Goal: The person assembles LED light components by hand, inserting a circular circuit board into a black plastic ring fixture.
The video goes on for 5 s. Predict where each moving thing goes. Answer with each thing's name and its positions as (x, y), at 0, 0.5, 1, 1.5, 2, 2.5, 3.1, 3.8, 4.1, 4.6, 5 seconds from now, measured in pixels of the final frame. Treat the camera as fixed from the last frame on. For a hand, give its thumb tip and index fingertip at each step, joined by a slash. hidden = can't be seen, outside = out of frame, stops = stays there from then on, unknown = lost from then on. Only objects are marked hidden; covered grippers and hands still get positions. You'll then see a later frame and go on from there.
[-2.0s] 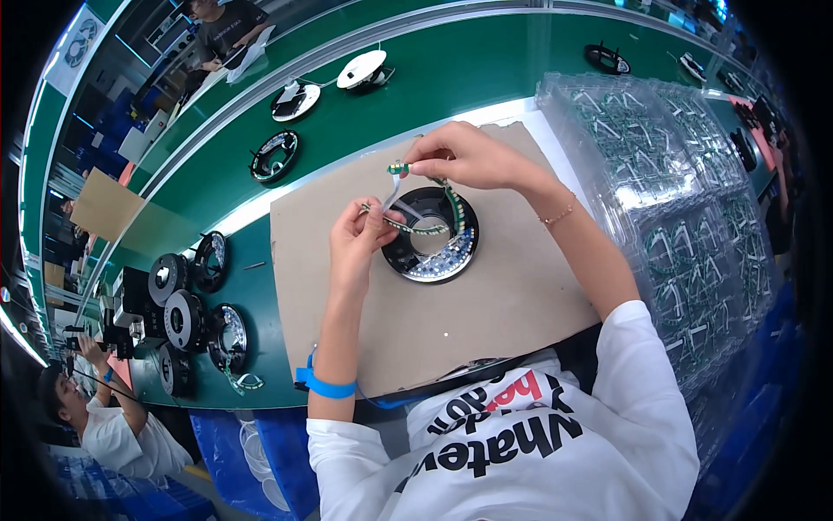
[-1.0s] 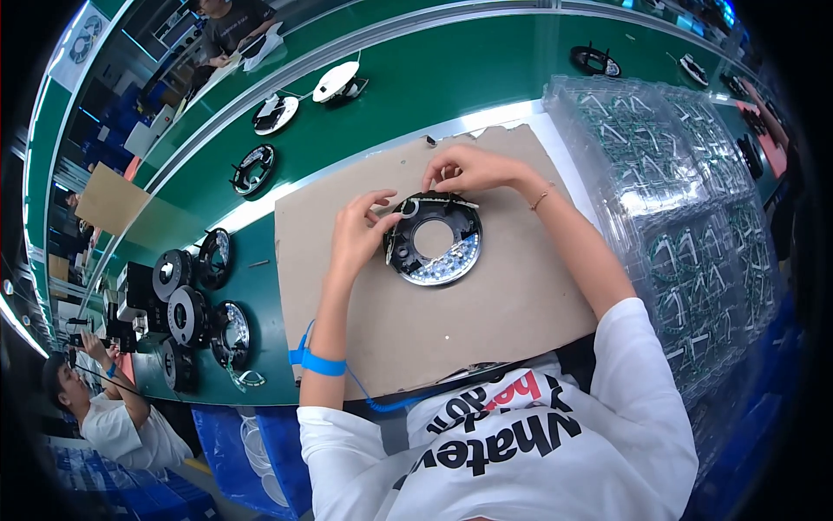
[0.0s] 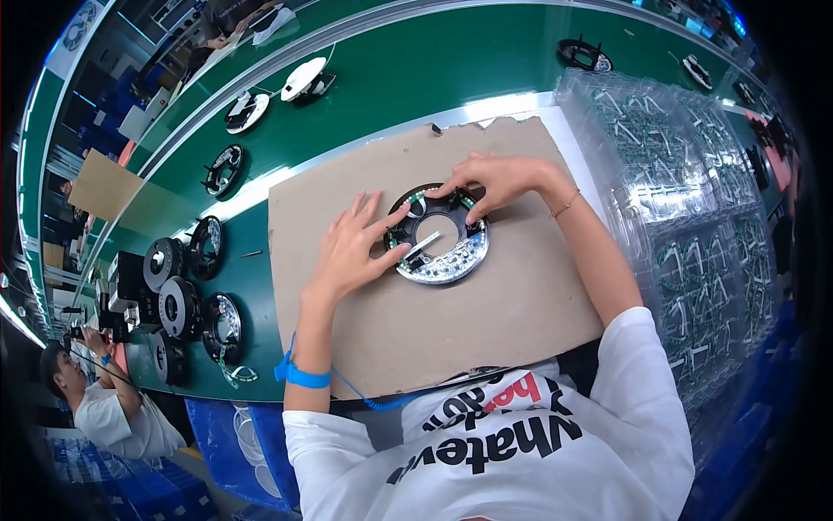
black plastic ring fixture with blue board: (437, 234) (438, 256) (428, 269) (427, 273) (424, 274) (417, 276) (422, 276) (424, 275) (427, 271) stops
curved green LED board with ribbon cable: (424, 194) (430, 214) (424, 225) (422, 228) (420, 229) (412, 232) (419, 230) (417, 228) (421, 226) (423, 223) (425, 219)
left hand: (406, 250)/(406, 206) (398, 257)/(411, 223) (388, 265)/(407, 234) (384, 266)/(402, 239) (378, 268)/(398, 237) (381, 264)/(381, 212) (379, 264)/(401, 240) (380, 270)/(400, 238) (386, 265)/(407, 233) (390, 261)/(407, 231) (389, 257)/(409, 229)
right hand: (469, 228)/(427, 200) (481, 246)/(440, 217) (461, 247)/(425, 219) (485, 256)/(455, 237) (484, 255)/(466, 237) (427, 245)/(406, 245) (452, 242)/(450, 226) (445, 238)/(437, 223) (446, 237)/(435, 223) (452, 232)/(450, 211) (454, 223)/(469, 212)

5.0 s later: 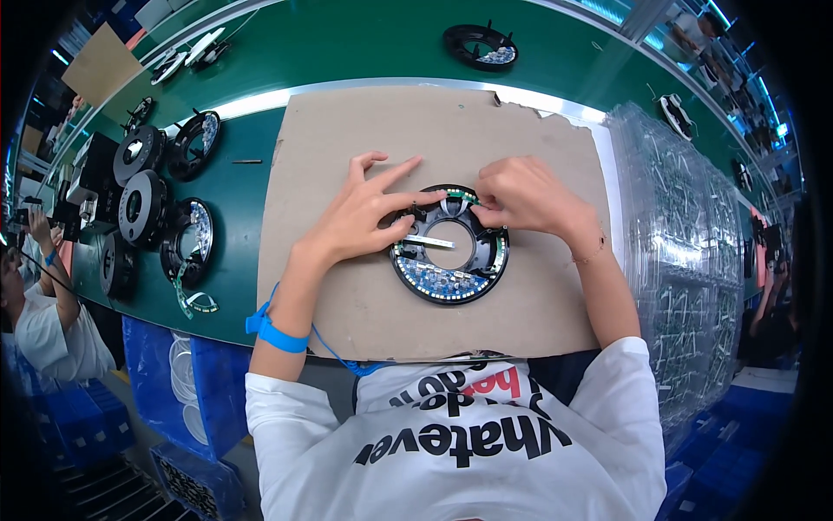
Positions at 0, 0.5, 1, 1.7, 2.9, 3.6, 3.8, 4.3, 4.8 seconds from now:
black plastic ring fixture with blue board: (480, 47) (480, 47) (480, 47) (411, 46) (405, 106) stops
left hand: (406, 222)/(437, 199) (404, 222)/(432, 199) (408, 220)/(436, 199) (409, 224)/(437, 204) (401, 219)/(428, 197) (398, 225)/(425, 199) (400, 224)/(423, 199) (425, 218)/(439, 195) (441, 228)/(458, 208)
right hand: (485, 210)/(504, 203) (483, 216)/(494, 202) (478, 197)/(488, 173) (443, 66)/(434, 64) (485, 223)/(479, 210) (481, 219)/(467, 177) (480, 221)/(468, 179) (477, 220)/(467, 180) (482, 230)/(468, 190)

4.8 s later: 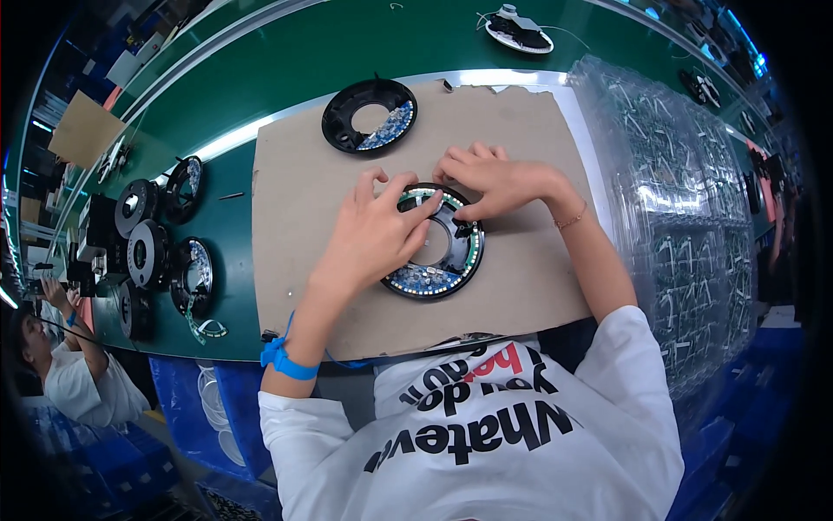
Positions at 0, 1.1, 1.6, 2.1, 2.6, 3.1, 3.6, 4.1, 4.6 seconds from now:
left hand: (420, 222)/(434, 201) (416, 227)/(437, 199) (403, 229)/(435, 210) (383, 246)/(412, 226) (354, 258)/(374, 228) (378, 286)/(392, 264) (379, 281)/(387, 263) (379, 282)/(383, 262) (383, 283)/(378, 267)
right hand: (463, 218)/(443, 183) (464, 214)/(477, 199) (457, 219)/(467, 201) (419, 218)/(408, 211) (419, 231)/(401, 229) (415, 239)/(403, 242) (409, 244)/(395, 241) (403, 247)/(398, 239) (402, 251)/(398, 242)

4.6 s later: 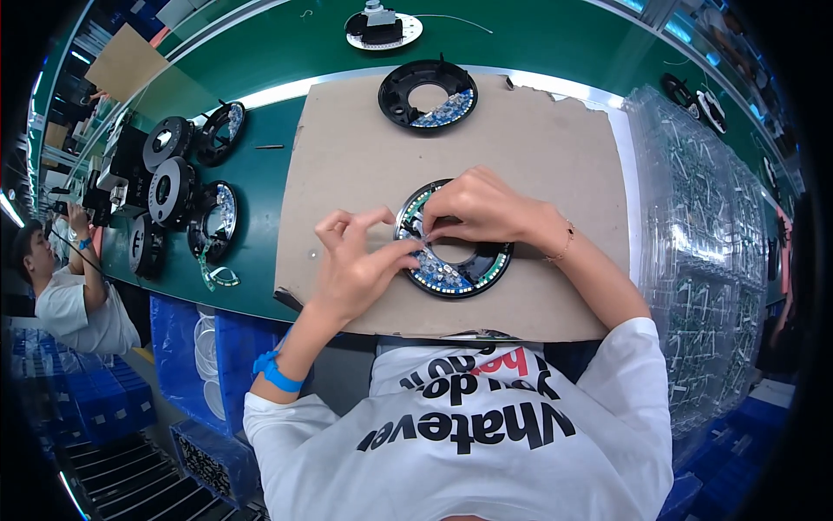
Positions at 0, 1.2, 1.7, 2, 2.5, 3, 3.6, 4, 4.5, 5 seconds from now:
black plastic ring fixture with blue board: (454, 238) (450, 239) (451, 239) (451, 239) (451, 240) (451, 239) (446, 247) (449, 242) (437, 242) (431, 237)
curved green LED board with ribbon cable: (484, 202) (474, 200) (474, 201) (476, 201) (474, 202) (474, 201) (474, 210) (481, 203) (452, 193) (438, 183)
left hand: (412, 264)/(411, 246) (416, 287)/(405, 248) (416, 285)/(412, 246) (416, 287)/(417, 248) (416, 290)/(415, 248) (419, 292)/(416, 247) (383, 219)/(387, 205) (428, 191)/(439, 174) (449, 193)/(437, 201) (436, 186)/(439, 187)
right hand: (438, 235)/(436, 226) (442, 236)/(439, 232) (440, 238)/(437, 235) (443, 238)/(439, 236) (445, 237)/(440, 237) (442, 238)/(438, 236) (451, 216)/(443, 210) (501, 221)/(515, 219) (476, 206)/(483, 190) (457, 193)/(464, 194)

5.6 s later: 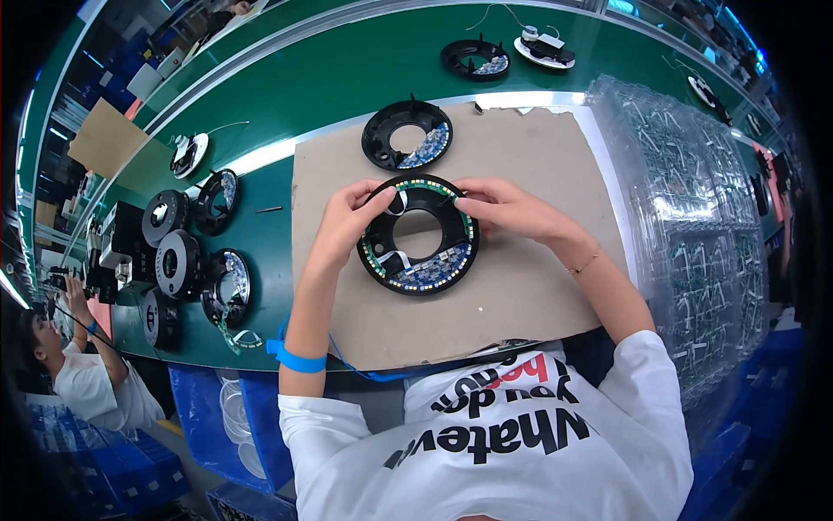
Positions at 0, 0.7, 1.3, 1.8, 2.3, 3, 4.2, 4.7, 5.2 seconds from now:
black plastic ring fixture with blue board: (418, 234) (365, 109) (328, 86) (301, 105) stops
curved green LED board with ribbon cable: (402, 185) (333, 71) (311, 72) (284, 101) stops
black plastic ring fixture with blue board: (475, 60) (475, 60) (475, 60) (387, 56) (437, 93) (539, 243) (497, 232) (486, 235) (486, 235)
curved green LED board with ribbon cable: hidden hidden hidden hidden hidden hidden (733, 168) (509, 217) (486, 188)
left hand: (392, 192)/(395, 193) (309, 161)/(329, 151) (350, 195)/(361, 191) (355, 191)/(366, 187) (372, 200)/(370, 179) (459, 274)/(468, 266) (445, 229)/(462, 209) (500, 235)/(535, 228) (455, 210)/(456, 197)
right hand: (456, 201)/(439, 202) (415, 100)/(415, 115) (367, 85)/(372, 88) (416, 103)/(403, 82) (493, 172)/(466, 143) (735, 215)/(736, 194) (740, 164)/(737, 154) (528, 215)/(511, 202) (567, 189)/(554, 163)

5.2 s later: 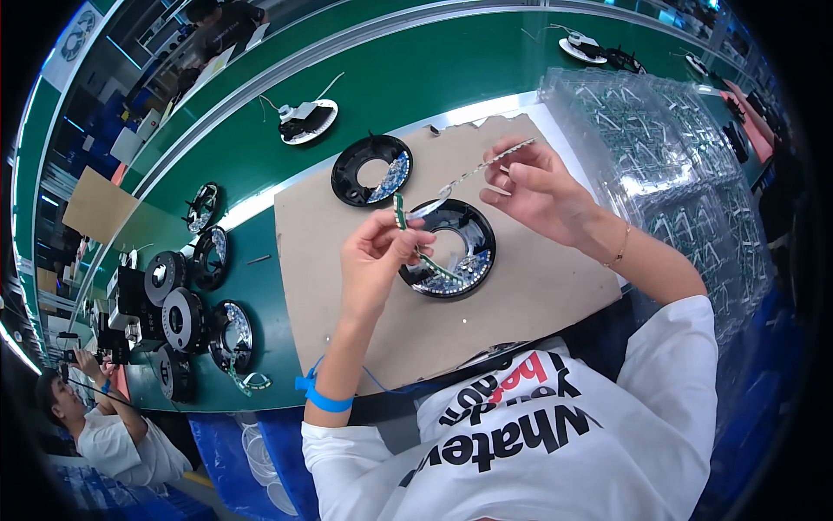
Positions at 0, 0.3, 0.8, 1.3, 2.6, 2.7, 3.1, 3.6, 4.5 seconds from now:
black plastic ring fixture with blue board: (445, 249) (445, 249) (445, 249) (445, 249) (446, 254) (447, 254) (446, 257) (419, 282) (420, 288)
curved green LED board with ribbon cable: (436, 204) (440, 207) (438, 224) (425, 209) (428, 213) (429, 213) (430, 218) (437, 240) (449, 249)
left hand: (413, 230)/(413, 219) (407, 222)/(408, 211) (414, 236)/(413, 219) (392, 233)/(401, 224) (397, 258)/(415, 226) (400, 262)/(416, 225) (411, 266)/(417, 229) (390, 256)/(394, 216) (358, 256)/(351, 243)
right hand: (510, 188)/(494, 168) (525, 204)/(514, 184) (472, 263)/(437, 209) (470, 222)/(457, 220) (476, 224)/(450, 216) (480, 232)/(447, 212) (483, 252)/(446, 220) (459, 273)/(453, 247) (411, 284)/(391, 272)

